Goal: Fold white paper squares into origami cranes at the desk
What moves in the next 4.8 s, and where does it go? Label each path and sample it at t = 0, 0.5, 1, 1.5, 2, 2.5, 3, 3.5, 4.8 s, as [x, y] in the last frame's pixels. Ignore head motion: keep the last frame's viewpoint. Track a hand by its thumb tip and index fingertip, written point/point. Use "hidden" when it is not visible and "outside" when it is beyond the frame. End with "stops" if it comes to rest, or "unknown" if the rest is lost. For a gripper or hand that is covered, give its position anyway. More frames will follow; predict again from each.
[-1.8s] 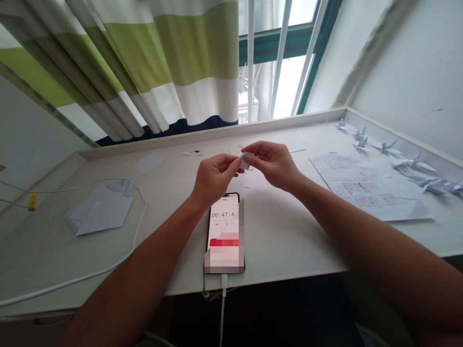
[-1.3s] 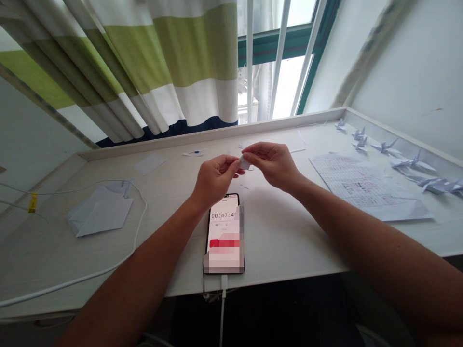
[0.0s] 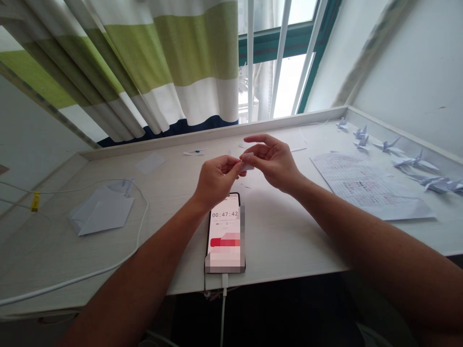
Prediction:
small folded white paper: [246, 162] [243, 155] [241, 155] [237, 154] [236, 156] [240, 155] stops
left hand: [250, 161]/[246, 166] [242, 155]/[241, 158] [245, 157]/[242, 160] [242, 154]/[236, 159] [242, 155]/[238, 158] [247, 159]/[244, 158] [248, 161]/[246, 159] [244, 157]/[242, 158] [250, 160]/[246, 161]
right hand: [240, 158]/[243, 142] [247, 148]/[242, 145] [241, 152]/[243, 157] [242, 157]/[240, 148] [242, 159]/[237, 161] [239, 158]/[243, 156] [240, 157]/[247, 154] [240, 158]/[243, 153] [242, 155]/[243, 153]

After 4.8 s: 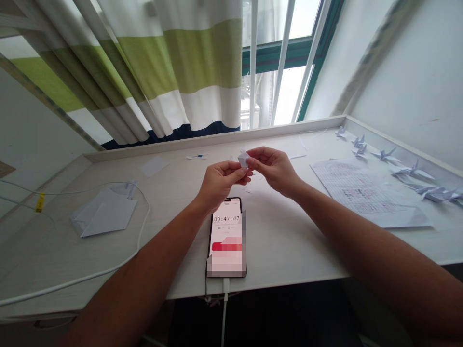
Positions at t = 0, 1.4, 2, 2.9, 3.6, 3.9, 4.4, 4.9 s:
left hand: [253, 167]/[249, 167] [253, 167]/[251, 171] [254, 170]/[251, 173] [256, 171]/[251, 175] [258, 172]/[255, 176] [252, 165]/[250, 168] [245, 160]/[243, 165] [239, 157]/[240, 168]
right hand: [245, 161]/[246, 160] [247, 159]/[251, 167] [251, 160]/[250, 167] [243, 160]/[246, 170] [243, 160]/[251, 171] [248, 154]/[246, 163] [242, 161]/[245, 168] [237, 164]/[240, 171]

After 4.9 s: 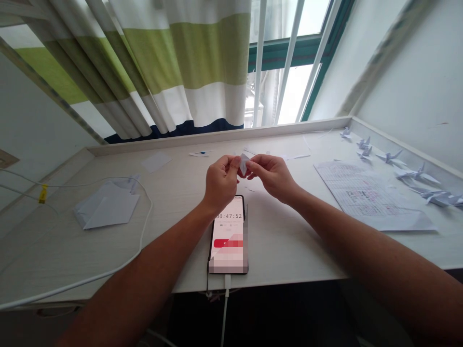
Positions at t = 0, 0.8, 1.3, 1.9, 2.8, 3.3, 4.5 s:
left hand: [244, 154]/[245, 166] [242, 153]/[240, 168] [247, 156]/[245, 165] [247, 157]/[246, 161] [250, 159]/[246, 165] [250, 163]/[246, 167] [247, 165]/[247, 160]
right hand: [242, 161]/[245, 169] [236, 167]/[242, 177] [240, 165]/[244, 176] [247, 164]/[240, 154] [244, 163]/[248, 164] [247, 163]/[247, 161] [242, 162]/[244, 168]

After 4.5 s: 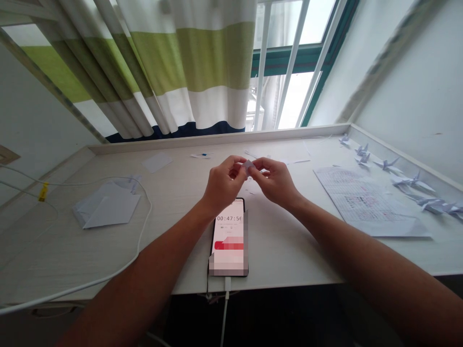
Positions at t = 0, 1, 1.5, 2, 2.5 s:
right hand: [245, 166]/[246, 171] [250, 167]/[251, 164] [250, 166]/[250, 162] [249, 168]/[250, 168] [247, 165]/[247, 164]

